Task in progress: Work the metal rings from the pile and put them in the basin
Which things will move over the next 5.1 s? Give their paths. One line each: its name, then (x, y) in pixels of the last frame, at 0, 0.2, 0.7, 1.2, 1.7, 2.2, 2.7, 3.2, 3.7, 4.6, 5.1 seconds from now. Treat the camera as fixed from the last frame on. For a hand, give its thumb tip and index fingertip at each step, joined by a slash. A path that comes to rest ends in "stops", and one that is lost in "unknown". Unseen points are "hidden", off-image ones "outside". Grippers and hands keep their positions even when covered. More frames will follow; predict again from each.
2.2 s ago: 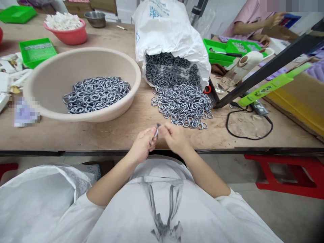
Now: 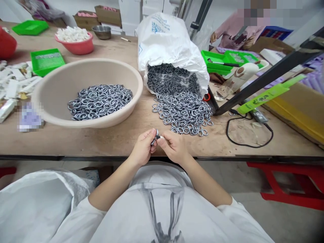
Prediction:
small white-handled knife: (160, 138) (161, 137) (168, 121) (166, 128) (149, 129) (161, 136) (160, 138) (181, 122) (180, 125) (176, 131) (176, 131)
metal ring: hidden hidden hidden (156, 127) (141, 132) (153, 138) (158, 136) hidden hidden hidden hidden
left hand: (158, 128)/(155, 138) (161, 134)/(157, 144) (104, 97)/(106, 92) (155, 128)/(154, 134) (144, 128)/(144, 139) (155, 133)/(152, 144) (161, 136)/(158, 146) (116, 107)/(117, 87) (161, 117)/(162, 108) (170, 134)/(166, 135) (168, 133)/(165, 142)
right hand: (158, 139)/(162, 147) (159, 135)/(165, 144) (167, 123)/(168, 122) (156, 129)/(158, 129) (140, 131)/(143, 128) (160, 135)/(157, 141) (158, 138)/(162, 146) (180, 120)/(179, 128) (178, 124)/(178, 131) (169, 130)/(167, 134) (170, 130)/(167, 136)

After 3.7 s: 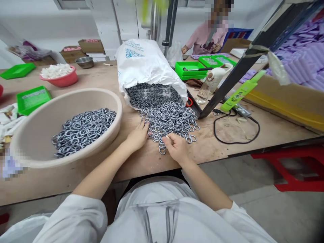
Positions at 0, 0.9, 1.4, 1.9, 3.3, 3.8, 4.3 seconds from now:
small white-handled knife: (166, 137) (160, 146) (159, 147) (152, 152) (151, 152) (146, 156) (155, 140)
metal ring: hidden hidden hidden hidden (140, 151) (141, 155) (141, 162)
left hand: (148, 131)/(148, 122) (153, 152)/(153, 151) (152, 150)/(153, 158) (147, 148)/(146, 158) (141, 149)/(142, 156) (141, 150)/(141, 162) (143, 157)/(142, 168)
right hand: (163, 137)/(165, 143) (152, 148)/(153, 150) (151, 148)/(153, 153) (150, 152)/(155, 159) (140, 154)/(144, 149) (145, 159)/(147, 161) (151, 143)/(155, 148)

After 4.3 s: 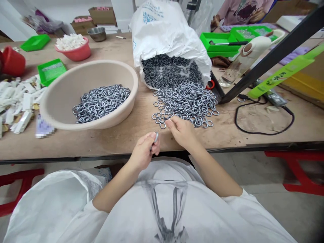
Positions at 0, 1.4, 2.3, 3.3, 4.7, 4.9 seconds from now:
small white-handled knife: (170, 119) (163, 132) (158, 117) (167, 123) (164, 128) (162, 130)
left hand: (158, 132)/(155, 143) (159, 127)/(156, 136) (95, 101)/(95, 94) (158, 126)/(157, 136) (154, 126)/(156, 132) (155, 128)/(158, 134)
right hand: (165, 122)/(167, 128) (162, 131)/(164, 138) (156, 120)/(159, 118) (162, 126)/(162, 133) (154, 127)/(156, 130) (154, 133)/(152, 126)

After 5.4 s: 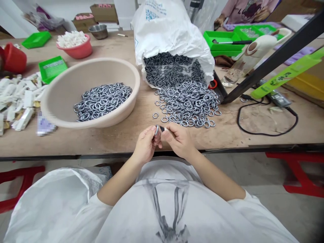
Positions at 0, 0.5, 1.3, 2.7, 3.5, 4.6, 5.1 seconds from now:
small white-handled knife: (165, 129) (169, 120) (165, 123) (156, 135) (155, 132) (167, 123) (160, 136)
metal ring: (157, 130) (161, 138) (155, 141) hidden hidden hidden hidden
left hand: (159, 126)/(156, 137) (163, 131)/(158, 143) (159, 125)/(161, 137) (153, 126)/(151, 136) (155, 130)/(151, 139) (157, 125)/(156, 137) (157, 125)/(155, 135)
right hand: (161, 131)/(162, 136) (166, 122)/(169, 131) (157, 123)/(159, 129) (152, 138)/(163, 143) (154, 131)/(162, 139) (160, 123)/(158, 127) (155, 139)/(165, 145)

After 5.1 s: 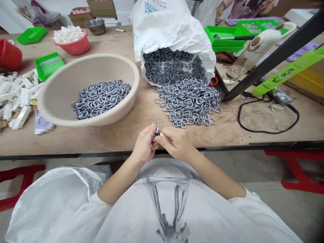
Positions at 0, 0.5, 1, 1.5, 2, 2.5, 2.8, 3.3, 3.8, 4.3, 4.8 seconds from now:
small white-handled knife: (160, 134) (168, 107) (170, 106) (171, 124) (162, 130) (173, 110) (161, 109) (164, 119) (167, 127) (163, 122) (164, 128)
metal ring: (156, 130) (107, 90) hidden hidden hidden hidden hidden hidden hidden hidden hidden
metal ring: hidden hidden (162, 112) (162, 124) (157, 125) (163, 137) (155, 126) hidden hidden hidden hidden
left hand: (157, 123)/(155, 133) (98, 86)/(110, 95) (138, 108)/(144, 111) (161, 120)/(160, 132) (159, 121)/(157, 130) (163, 129)/(161, 142) (156, 124)/(157, 123) (159, 122)/(162, 125) (157, 121)/(158, 135) (160, 121)/(162, 133) (156, 120)/(156, 132)
right hand: (155, 138)/(165, 143) (163, 111)/(167, 110) (161, 107)/(160, 113) (161, 124)/(159, 123) (157, 133)/(166, 137) (170, 110)/(174, 121) (162, 111)/(165, 111) (158, 121)/(157, 124) (155, 132)/(157, 125) (156, 125)/(157, 125) (160, 129)/(163, 134)

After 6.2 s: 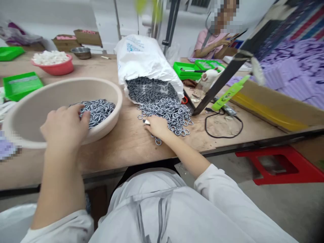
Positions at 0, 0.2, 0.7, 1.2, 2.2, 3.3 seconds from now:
small white-handled knife: (146, 122) (145, 121) (153, 136) (151, 140) stops
left hand: (93, 110)/(84, 107) (97, 109)/(82, 106) (143, 133)/(148, 148) (146, 138)/(146, 147) (148, 135)/(148, 146) (146, 135)/(146, 145)
right hand: (145, 126)/(148, 122) (147, 122)/(146, 122) (146, 137)/(144, 139) (141, 144)/(141, 139) (147, 141)/(142, 136) (144, 140)/(143, 138)

